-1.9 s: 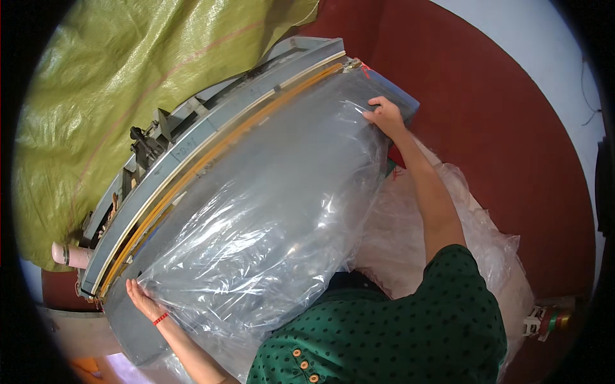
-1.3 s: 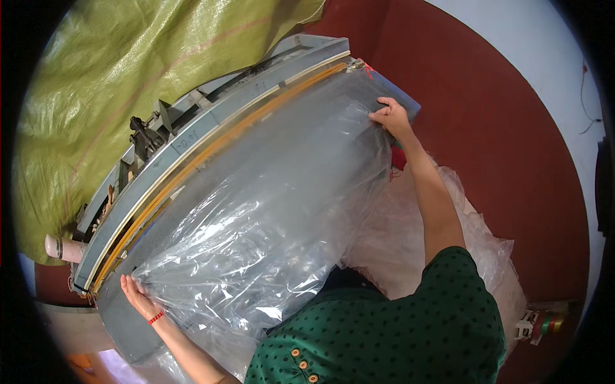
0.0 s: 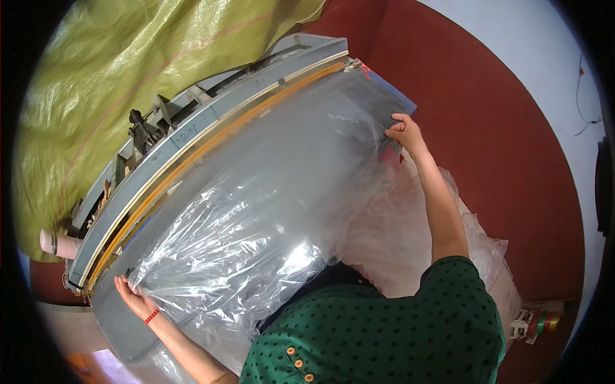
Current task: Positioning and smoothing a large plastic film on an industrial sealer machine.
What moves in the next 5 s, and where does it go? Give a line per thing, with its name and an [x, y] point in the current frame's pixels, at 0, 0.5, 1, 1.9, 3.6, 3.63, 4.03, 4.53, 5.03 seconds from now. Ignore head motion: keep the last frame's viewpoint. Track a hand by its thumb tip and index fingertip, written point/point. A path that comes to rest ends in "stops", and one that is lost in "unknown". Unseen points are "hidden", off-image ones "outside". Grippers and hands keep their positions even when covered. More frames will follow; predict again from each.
large clear plastic film: [269, 219] [268, 217] [256, 219] [202, 279] [240, 222] [240, 221] [221, 230] [189, 278] [180, 333]
left hand: [119, 280]/[116, 274] [119, 283]/[115, 275] [122, 286]/[116, 276] [128, 321]/[117, 312] [90, 281]/[94, 285] [90, 280]/[94, 285] [90, 288]/[96, 290] [95, 290]/[95, 288] [110, 350]/[107, 351]
right hand: [388, 132]/[394, 118] [362, 101]/[369, 102] [346, 99]/[351, 99] [372, 88]/[379, 88] [336, 67]/[342, 69] [337, 67]/[343, 69] [352, 59]/[350, 61] [290, 50]/[295, 44] [129, 315]/[127, 303]

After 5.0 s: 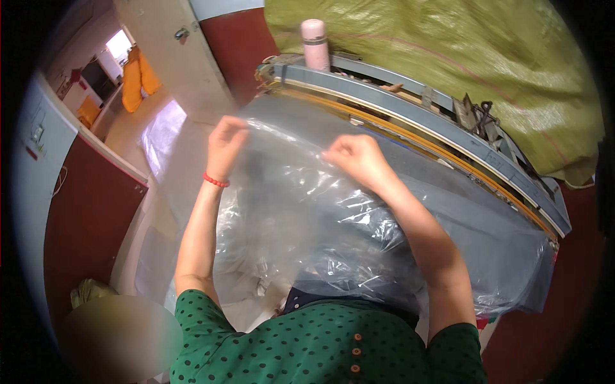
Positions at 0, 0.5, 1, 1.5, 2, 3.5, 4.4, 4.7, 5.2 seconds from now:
large clear plastic film: [332, 221] [348, 245] [356, 258] [410, 240] [425, 274] [383, 243] [389, 251] [430, 237] [434, 230]
left hand: [244, 133]/[242, 130] [310, 226]/[314, 222] [199, 109]/[201, 107] [255, 111]/[250, 103] [473, 248]/[476, 245] [258, 156]/[252, 149] [337, 150]/[334, 145] [300, 106]/[300, 111] [289, 92]/[286, 101]
right hand: [329, 160]/[336, 154] [523, 237]/[522, 237] [559, 297]/[559, 299] [547, 277]/[546, 283] [545, 278]/[545, 284] [547, 278]/[546, 284] [559, 317]/[557, 315] [558, 259]/[555, 260] [547, 232]/[547, 238]

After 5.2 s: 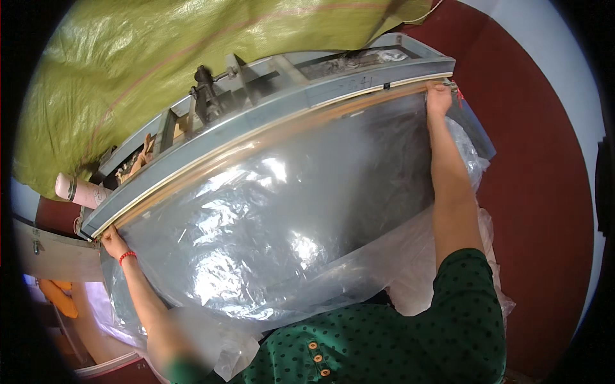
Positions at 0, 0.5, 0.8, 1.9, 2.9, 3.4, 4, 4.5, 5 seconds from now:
large clear plastic film: [293, 221] [263, 238] [233, 260] [303, 242] [288, 233] [288, 237] [297, 271] [275, 312] [268, 292]
left hand: [108, 223]/[113, 232] [111, 232]/[112, 230] [93, 274]/[91, 273] [238, 286]/[213, 255] [141, 198]/[144, 203] [130, 217]/[130, 214] [216, 225]/[216, 229] [219, 251]/[206, 255] [277, 319]/[286, 312]
right hand: [433, 81]/[438, 87] [427, 67]/[430, 65] [183, 204]/[179, 177] [455, 138]/[458, 141] [399, 90]/[401, 92] [402, 92]/[406, 92] [472, 125]/[479, 115] [239, 242]/[233, 240] [304, 148]/[297, 150]

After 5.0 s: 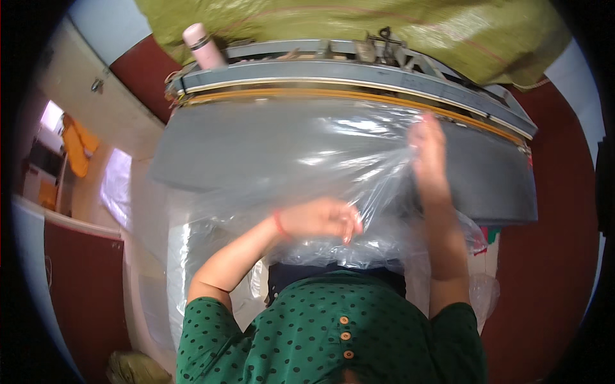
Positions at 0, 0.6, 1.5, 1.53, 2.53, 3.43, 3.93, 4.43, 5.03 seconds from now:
large clear plastic film: [346, 206] [310, 189] [337, 198] [337, 198] [378, 179] [359, 174] [312, 192] [336, 201] [338, 195]
left hand: [345, 229]/[356, 227] [129, 115]/[126, 116] [269, 127]/[268, 119] [270, 124]/[269, 119] [214, 100]/[215, 107] [213, 102]/[213, 102] [172, 157]/[172, 154] [214, 177]/[232, 182] [236, 136]/[231, 127]
right hand: [424, 119]/[418, 119] [524, 177]/[520, 183] [543, 215]/[538, 216] [544, 217]/[539, 217] [518, 144]/[516, 147] [507, 108]/[510, 108] [413, 127]/[415, 130] [501, 178]/[503, 184] [500, 178]/[502, 184]

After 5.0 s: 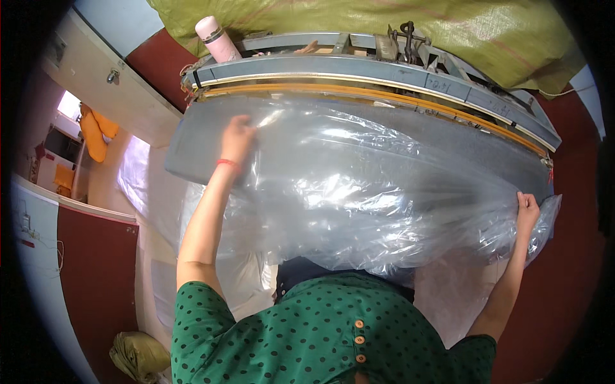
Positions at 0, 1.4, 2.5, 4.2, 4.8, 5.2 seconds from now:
large clear plastic film: [356, 197] [373, 203] [382, 182] [356, 221] [323, 178] [304, 188]
left hand: [254, 129]/[249, 119] [290, 110]/[285, 108] [236, 105]/[236, 104] [249, 220]/[256, 215] [208, 125]/[196, 113] [184, 120]/[180, 113]
right hand: [522, 193]/[523, 199] [541, 212]/[539, 219] [526, 145]/[523, 145] [512, 108]/[508, 106] [543, 186]/[545, 191] [544, 176]/[549, 182]

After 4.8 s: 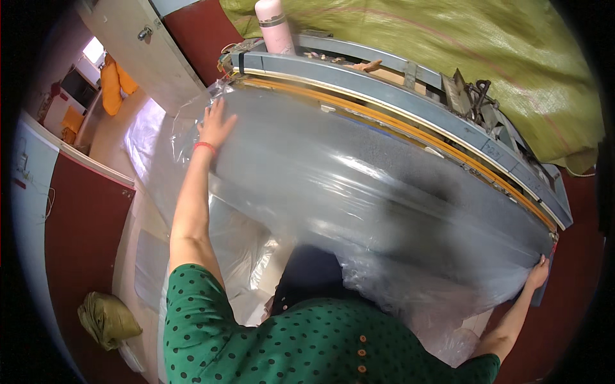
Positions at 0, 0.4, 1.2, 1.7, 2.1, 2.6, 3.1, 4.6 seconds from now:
large clear plastic film: [351, 206] [328, 212] [268, 231] [278, 219] [236, 240] [195, 250] [261, 262] [447, 278]
left hand: [235, 115]/[224, 97] [210, 103]/[207, 94] [140, 219]/[143, 218] [197, 206]/[198, 205] [134, 221]/[133, 219] [127, 219]/[127, 223] [208, 230]/[211, 218] [475, 195]/[468, 201]
right hand: [544, 255]/[544, 259] [547, 246]/[550, 251] [522, 172]/[522, 166] [402, 175]/[407, 168] [376, 163]/[378, 159] [239, 269]/[235, 252] [575, 190]/[558, 133] [482, 270]/[505, 246]

